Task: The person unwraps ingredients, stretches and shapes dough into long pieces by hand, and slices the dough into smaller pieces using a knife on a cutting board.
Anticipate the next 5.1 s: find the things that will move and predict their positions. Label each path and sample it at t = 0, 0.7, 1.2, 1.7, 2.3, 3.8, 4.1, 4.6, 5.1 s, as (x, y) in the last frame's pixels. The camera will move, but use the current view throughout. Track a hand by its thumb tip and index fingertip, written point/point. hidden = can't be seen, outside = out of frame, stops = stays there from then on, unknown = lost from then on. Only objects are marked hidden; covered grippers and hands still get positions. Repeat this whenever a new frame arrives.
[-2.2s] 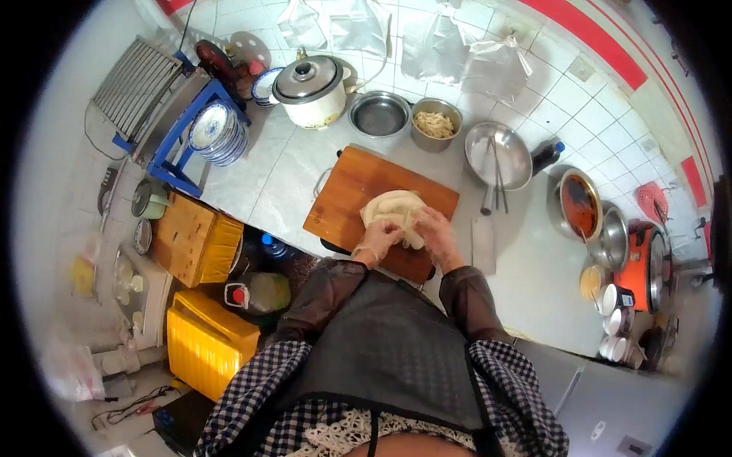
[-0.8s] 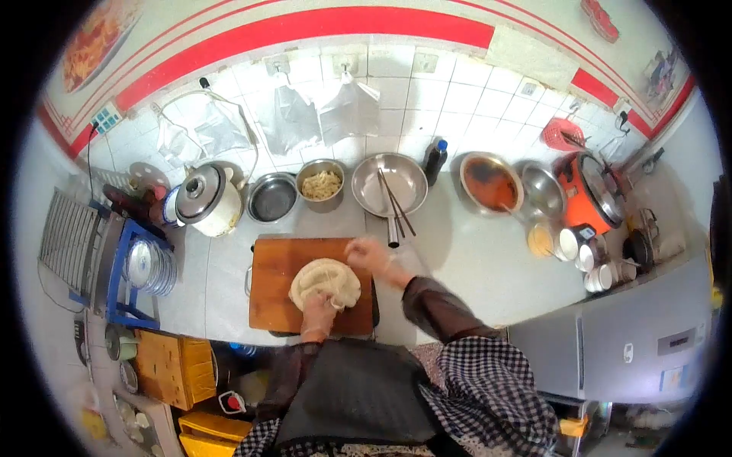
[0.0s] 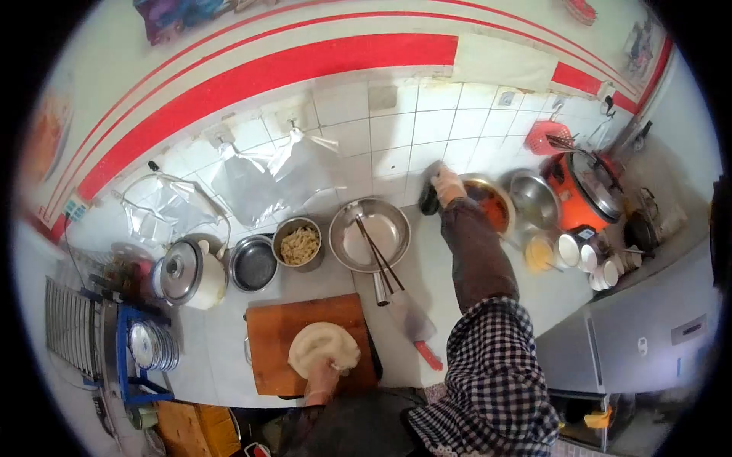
steel pan with chopsticks: (369, 234) (385, 231) (405, 222) stops
left hand: (338, 367)/(331, 361) (338, 368)/(331, 365) (339, 368)/(334, 364) (334, 369)/(334, 368) (332, 369)/(330, 368) (321, 374)/(320, 368) (301, 380)/(300, 376) (264, 390)/(260, 378) (368, 371)/(366, 332)
right hand: (437, 185)/(436, 179) (412, 261)/(415, 257) (423, 297)/(418, 299) (337, 370)/(339, 367) (335, 370)/(337, 364) (336, 362)/(332, 356) (368, 333)/(369, 330) (358, 363)/(359, 359) (426, 363)/(431, 355)

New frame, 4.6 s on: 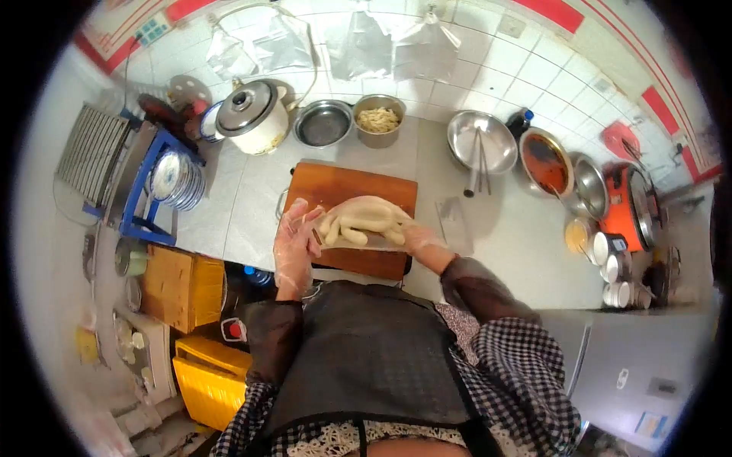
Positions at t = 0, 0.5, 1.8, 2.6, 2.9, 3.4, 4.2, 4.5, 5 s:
clear plastic bag of dough rolls: (364, 224) hidden (444, 244) (444, 244) (450, 245) stops
cleaver with red handle: (454, 225) (459, 241) (316, 200) (337, 204) (337, 204) (337, 204) (337, 204) (337, 204) (342, 196)
long pale dough roll: hidden hidden hidden hidden hidden hidden (416, 181) (401, 191) (300, 197)
long pale dough roll: hidden hidden hidden hidden hidden hidden hidden (419, 198) (306, 204)
left hand: (309, 220)/(309, 208) (476, 191)/(477, 161) (264, 215)/(289, 206) (148, 124)/(145, 116) (372, 231)/(387, 226) (430, 225)/(438, 212) (420, 185)/(428, 181) (403, 219)/(415, 191) (296, 207)/(301, 193)
right hand: (402, 242)/(403, 240) (457, 276)/(462, 271) (329, 162)/(321, 170) (375, 210)/(373, 207) (443, 254)/(444, 247) (471, 243)/(477, 234) (468, 245)/(468, 243) (420, 201)/(419, 181) (361, 224)/(369, 218)

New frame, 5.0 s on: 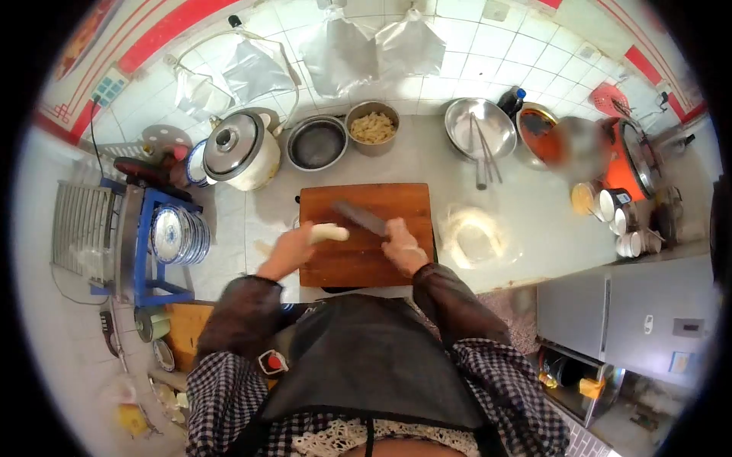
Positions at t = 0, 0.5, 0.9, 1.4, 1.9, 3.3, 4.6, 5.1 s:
cleaver with red handle: (359, 217) (391, 210) (386, 219) (385, 202) (379, 201) (372, 209) (380, 187) (380, 193)
long pale dough roll: (320, 231) (336, 234) (334, 234) (335, 234) (333, 235) (328, 234) (340, 228) (339, 228)
long pale dough roll: (328, 236) (338, 255) (332, 250) (331, 249) (330, 249) (328, 248) (343, 245) (343, 245)
left hand: (319, 242)/(319, 226) (382, 237)/(375, 215) (388, 230)/(388, 220) (388, 230)/(386, 220) (386, 230)/(384, 220) (380, 228)/(377, 219) (398, 232)/(395, 223) (398, 233)/(395, 221)
right hand: (386, 241)/(392, 233) (404, 241)/(408, 240) (413, 249)/(412, 243) (407, 232)/(407, 229) (402, 233)/(402, 225) (396, 239)/(395, 231) (400, 213)/(402, 206) (401, 220)/(400, 213)

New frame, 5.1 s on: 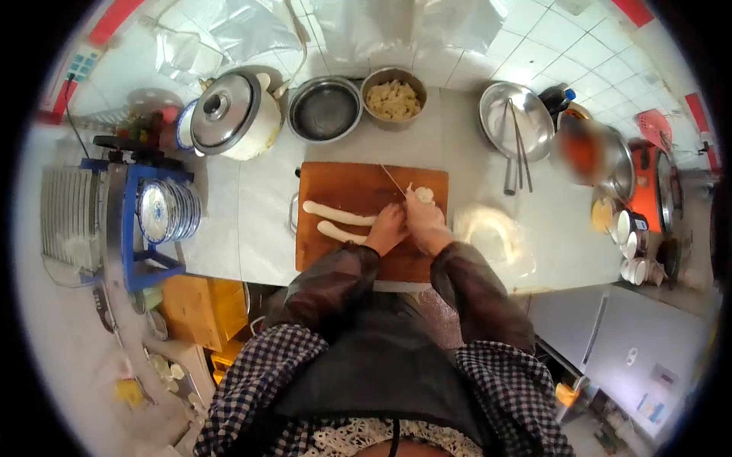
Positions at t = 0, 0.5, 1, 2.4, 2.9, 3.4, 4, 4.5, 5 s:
cleaver with red handle: (395, 182) (397, 183) (384, 175) (390, 189) (381, 183) (381, 182) (380, 185) (381, 186) (375, 184)

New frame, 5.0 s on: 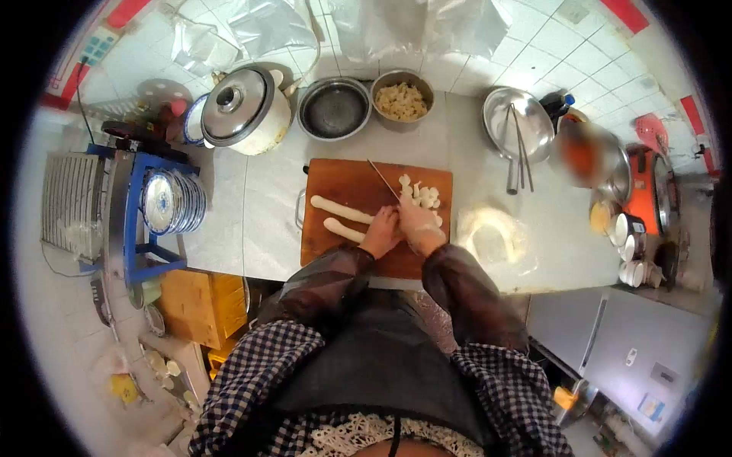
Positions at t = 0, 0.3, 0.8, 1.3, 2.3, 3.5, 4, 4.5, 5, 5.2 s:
cleaver with red handle: (383, 181) (402, 208) (398, 201) (389, 194) (443, 231) (525, 260) (461, 211) (431, 188) (440, 193) (434, 182)
long pale dough roll: (347, 232) (342, 231) (340, 232) (339, 231) (401, 241) stops
small dough pieces: (422, 195) (422, 195) (422, 195) (422, 195) (425, 204) (494, 239) stops
left hand: (404, 234)/(402, 215) (399, 232)/(397, 221) (397, 230)/(395, 221) (396, 230)/(395, 219) (415, 219)/(425, 181) (430, 216)/(434, 197) (412, 214)/(412, 204) (413, 170)/(414, 165) (446, 161)/(449, 163) (474, 216)/(468, 212)
right hand: (407, 217)/(407, 207) (424, 245)/(423, 236) (416, 232)/(415, 221) (410, 227)/(410, 218) (441, 247)/(442, 244) (523, 284)/(524, 282) (470, 253)/(472, 232) (486, 196)/(485, 194) (514, 237)/(527, 230) (513, 251)/(522, 249)

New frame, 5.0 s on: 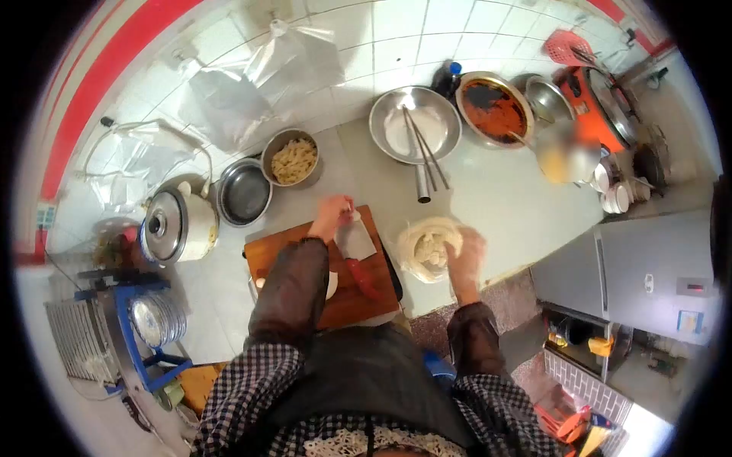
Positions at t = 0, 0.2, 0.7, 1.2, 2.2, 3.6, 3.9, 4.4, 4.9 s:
clear plastic bag of dough rolls: (431, 250) (436, 250) (446, 254) (430, 253) stops
cleaver with red handle: (353, 234) (342, 227) (342, 227) (342, 227) (342, 227) (336, 252) (333, 246) (333, 259) (311, 240)
long pale dough roll: (261, 283) (261, 283) (261, 283) (261, 283) (261, 283) (281, 290) (281, 287) (284, 285) (283, 279)
long pale dough roll: (332, 286) (332, 286) (332, 286) (332, 286) (332, 286) (292, 296) (296, 288) stops
left hand: (346, 202)/(351, 202) (397, 240)/(393, 238) (397, 210)/(403, 216) (409, 231)/(419, 213) (380, 286)/(372, 274) (330, 281)/(321, 269) (337, 269)/(327, 259) (344, 271)/(336, 259) (342, 267)/(334, 257)
right hand: (447, 243)/(459, 229) (459, 252)/(469, 246) (511, 268)/(502, 264) (435, 266)/(430, 248) (368, 233)/(365, 225) (356, 276)/(362, 272) (355, 272)/(359, 267) (368, 285)/(366, 279) (344, 266)/(342, 257)

